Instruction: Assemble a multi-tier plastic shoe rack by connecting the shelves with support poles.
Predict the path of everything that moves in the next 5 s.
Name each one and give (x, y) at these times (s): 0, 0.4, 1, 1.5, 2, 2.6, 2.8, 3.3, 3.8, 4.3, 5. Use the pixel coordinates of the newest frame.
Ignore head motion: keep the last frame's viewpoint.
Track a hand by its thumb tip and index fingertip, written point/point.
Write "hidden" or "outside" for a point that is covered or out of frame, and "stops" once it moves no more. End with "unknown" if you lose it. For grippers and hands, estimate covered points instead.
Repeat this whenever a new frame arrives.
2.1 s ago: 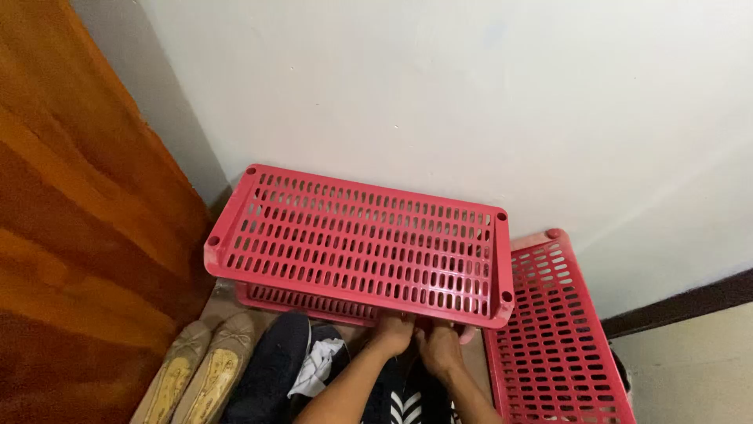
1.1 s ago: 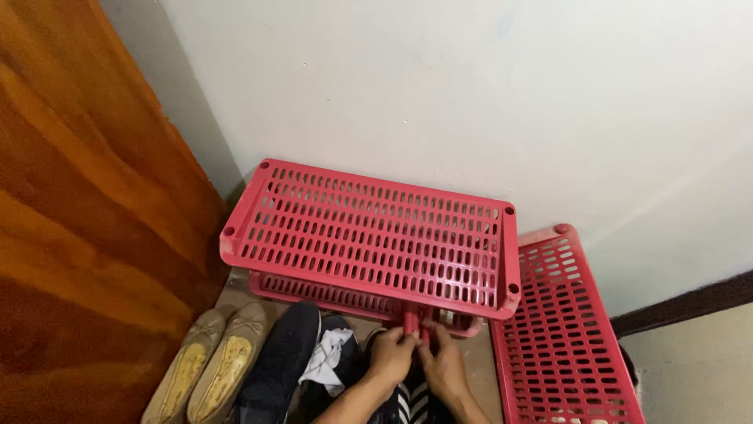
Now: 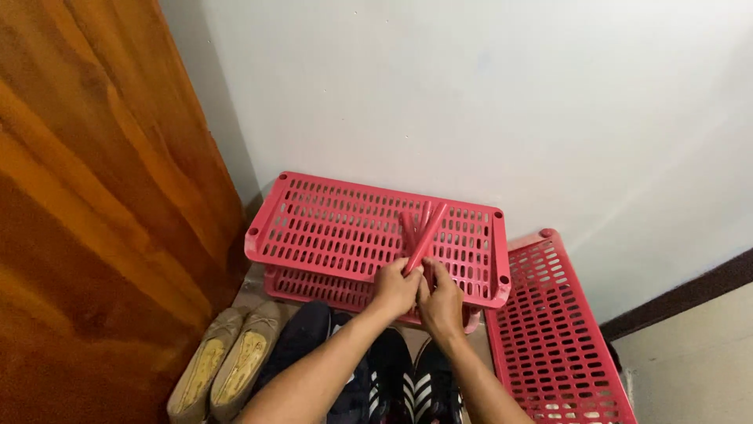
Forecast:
bunch of red plastic poles: (420, 240) (417, 232) (407, 245) (374, 253) stops
red plastic pole: hidden hidden (386, 240) (356, 271) (330, 312) (406, 321) (426, 338) (432, 345) (440, 346) (430, 370) (401, 321)
red plastic pole: hidden hidden (437, 249) (391, 257) stops
white cleaning cloth: (345, 364) (345, 364) (345, 364) (345, 364) (341, 376) (389, 348) (429, 335) (451, 329) (477, 341) (484, 326) (394, 373)
left hand: (420, 267)/(421, 268) (420, 260)/(410, 266) (402, 262)/(385, 259) (364, 285)/(363, 293) (321, 332)/(332, 340) (382, 332)/(402, 326) (406, 350)/(422, 337) (415, 346)/(430, 350) (427, 364)/(439, 346) (424, 392)/(422, 357) (388, 324)/(398, 328)
right hand: (420, 275)/(427, 260) (418, 271)/(425, 254) (436, 279)/(441, 259) (373, 319)/(386, 295) (347, 383)/(349, 361) (392, 377)/(391, 339) (429, 358)/(436, 324) (450, 351)/(460, 319) (474, 345)/(470, 322) (500, 331)/(474, 313) (397, 396)/(402, 365)

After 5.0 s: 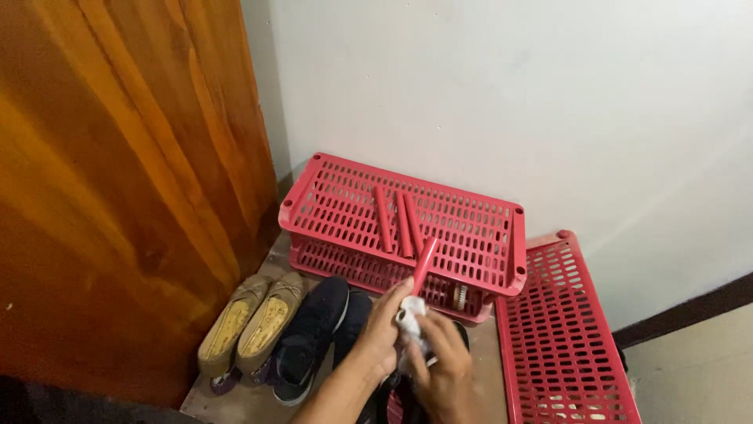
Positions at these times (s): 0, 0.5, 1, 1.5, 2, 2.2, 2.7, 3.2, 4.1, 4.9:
red plastic pole: (416, 283) (444, 311) (435, 296) (437, 312) (440, 314) (438, 313) (420, 301) (430, 327) (429, 331) (427, 321)
white cleaning cloth: (412, 320) (485, 289) (433, 312) (504, 288) (498, 287) (484, 290) (421, 310) (457, 292) (464, 288) (444, 309)
left hand: (405, 284)/(412, 289) (435, 308)/(447, 312) (420, 296)/(433, 283) (434, 323)/(432, 304) (437, 325)/(438, 302) (437, 325)/(439, 303) (408, 288)/(420, 286) (434, 314)/(446, 305) (430, 315)/(444, 314) (426, 308)/(441, 301)
right hand: (413, 340)/(419, 314) (481, 293)/(487, 280) (434, 337)/(440, 312) (514, 297)/(504, 281) (506, 296)/(495, 281) (488, 301)/(481, 293) (425, 335)/(431, 310) (459, 311)/(466, 290) (466, 306)/(470, 277) (438, 330)/(448, 304)

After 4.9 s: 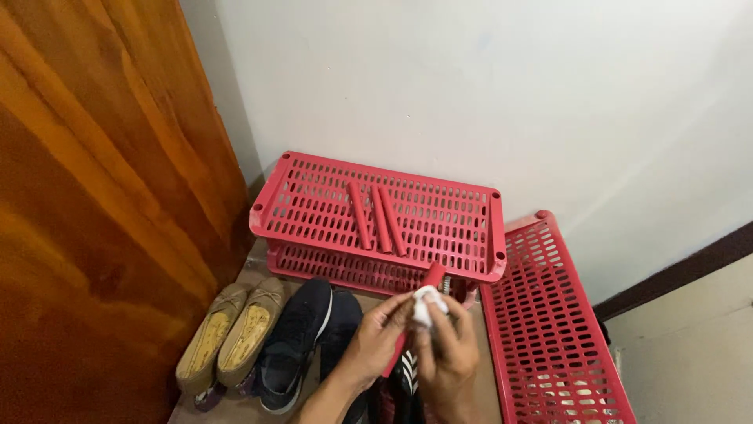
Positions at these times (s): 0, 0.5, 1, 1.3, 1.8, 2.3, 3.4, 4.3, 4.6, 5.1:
red plastic pole: (413, 318) (429, 315) (426, 317) (411, 305) (407, 313) (411, 326) (427, 223) (413, 209) (413, 203) (422, 205)
white cleaning cloth: (427, 305) (450, 295) (445, 305) (433, 320) (416, 307) (425, 308) (437, 229) (447, 234) (456, 237) (475, 226)
left hand: (410, 305)/(426, 296) (429, 330)/(428, 302) (426, 336)/(425, 305) (413, 305)/(414, 296) (399, 299)/(413, 291) (406, 304)/(426, 301) (420, 239)/(425, 220) (414, 219)/(413, 197) (413, 215)/(413, 188) (421, 218)/(421, 187)
right hand: (423, 327)/(431, 300) (456, 305)/(444, 293) (448, 311)/(436, 299) (433, 321)/(424, 312) (419, 325)/(422, 303) (421, 330)/(425, 303) (435, 245)/(442, 223) (447, 241)/(457, 221) (457, 243)/(466, 225) (478, 232)/(486, 211)

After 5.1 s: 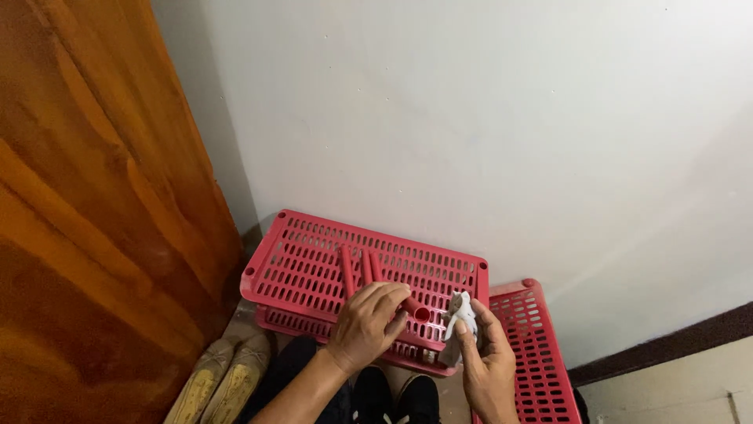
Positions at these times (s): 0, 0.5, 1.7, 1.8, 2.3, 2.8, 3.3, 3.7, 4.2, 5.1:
red plastic pole: (406, 305) (422, 305) (400, 283) (388, 283) (304, 254) (299, 268) (273, 199) (271, 206) stops
white cleaning cloth: (460, 318) (435, 303) (395, 301) (394, 295) (275, 270) (288, 284) (285, 223) (280, 246) stops
left hand: (406, 315)/(406, 289) (423, 302)/(435, 292) (389, 282)/(397, 293) (378, 282)/(386, 292) (282, 253)/(304, 268) (278, 272)/(280, 275) (268, 207)/(260, 203) (269, 209)/(262, 209) (266, 212)/(260, 211) (271, 209)/(266, 209)
right hand: (462, 327)/(472, 302) (435, 313)/(435, 295) (397, 314)/(399, 297) (395, 298)/(397, 290) (279, 276)/(278, 263) (284, 260)/(283, 273) (279, 206)/(276, 200) (285, 233)/(283, 210) (280, 237)/(280, 212) (277, 239)/(276, 213)

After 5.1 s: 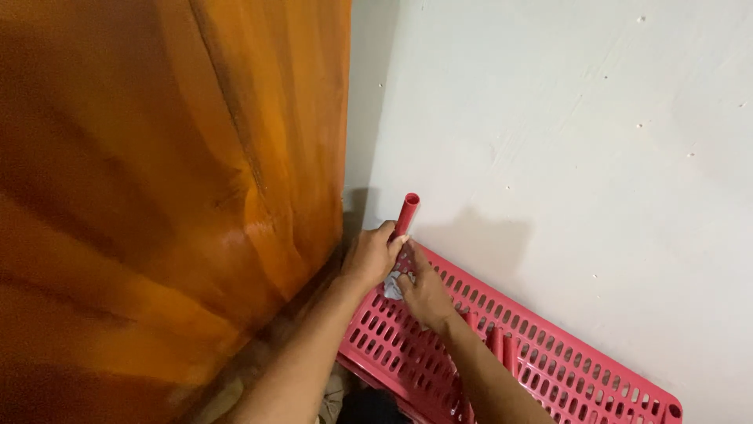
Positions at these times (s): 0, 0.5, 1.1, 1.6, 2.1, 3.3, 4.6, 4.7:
red plastic pole: (404, 225) (403, 206) stops
red plastic pole: (512, 359) (512, 359) (506, 373) (548, 412) outside outside outside outside
white cleaning cloth: (395, 285) (488, 292) (520, 395) outside outside outside outside outside
left hand: (407, 237)/(397, 232) (422, 251)/(401, 231) (507, 421)/(511, 404) outside outside outside outside outside
right hand: (401, 276)/(406, 237) (500, 277)/(495, 267) (506, 419)/(518, 409) outside outside outside outside outside

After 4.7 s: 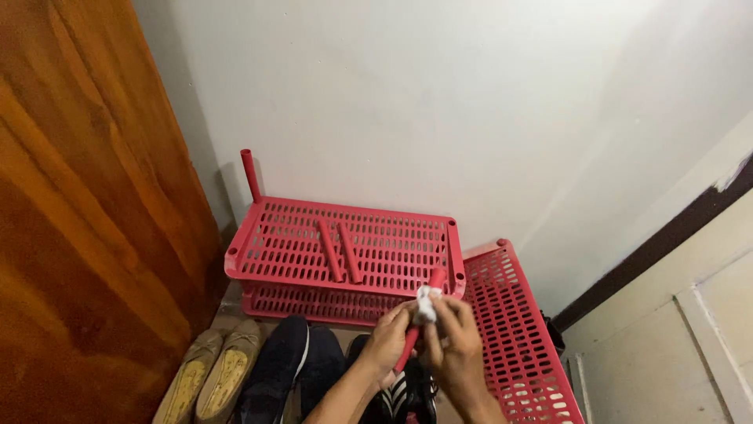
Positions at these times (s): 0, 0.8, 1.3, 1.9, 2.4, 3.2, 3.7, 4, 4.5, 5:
red plastic pole: (419, 320) (423, 331) (442, 340) (445, 325) (426, 317) (435, 339) (435, 331) (439, 351) (426, 329) (439, 331)
white cleaning cloth: (427, 303) (424, 345) (489, 315) (469, 316) (428, 331) (458, 309) (445, 328) (488, 311) (429, 342) (495, 314)
left hand: (405, 305)/(424, 303) (413, 319)/(428, 314) (448, 350)/(444, 326) (447, 341)/(447, 321) (422, 306)/(441, 319) (435, 318)/(451, 321) (424, 304)/(445, 304) (444, 332)/(458, 332) (419, 307)/(436, 304) (442, 341)/(435, 322)
right hand: (428, 325)/(431, 298) (424, 367)/(427, 339) (498, 315)/(495, 296) (465, 328)/(463, 306) (431, 360)/(432, 328) (457, 320)/(467, 299) (443, 347)/(447, 322) (481, 317)/(492, 296) (428, 371)/(429, 345) (504, 312)/(496, 302)

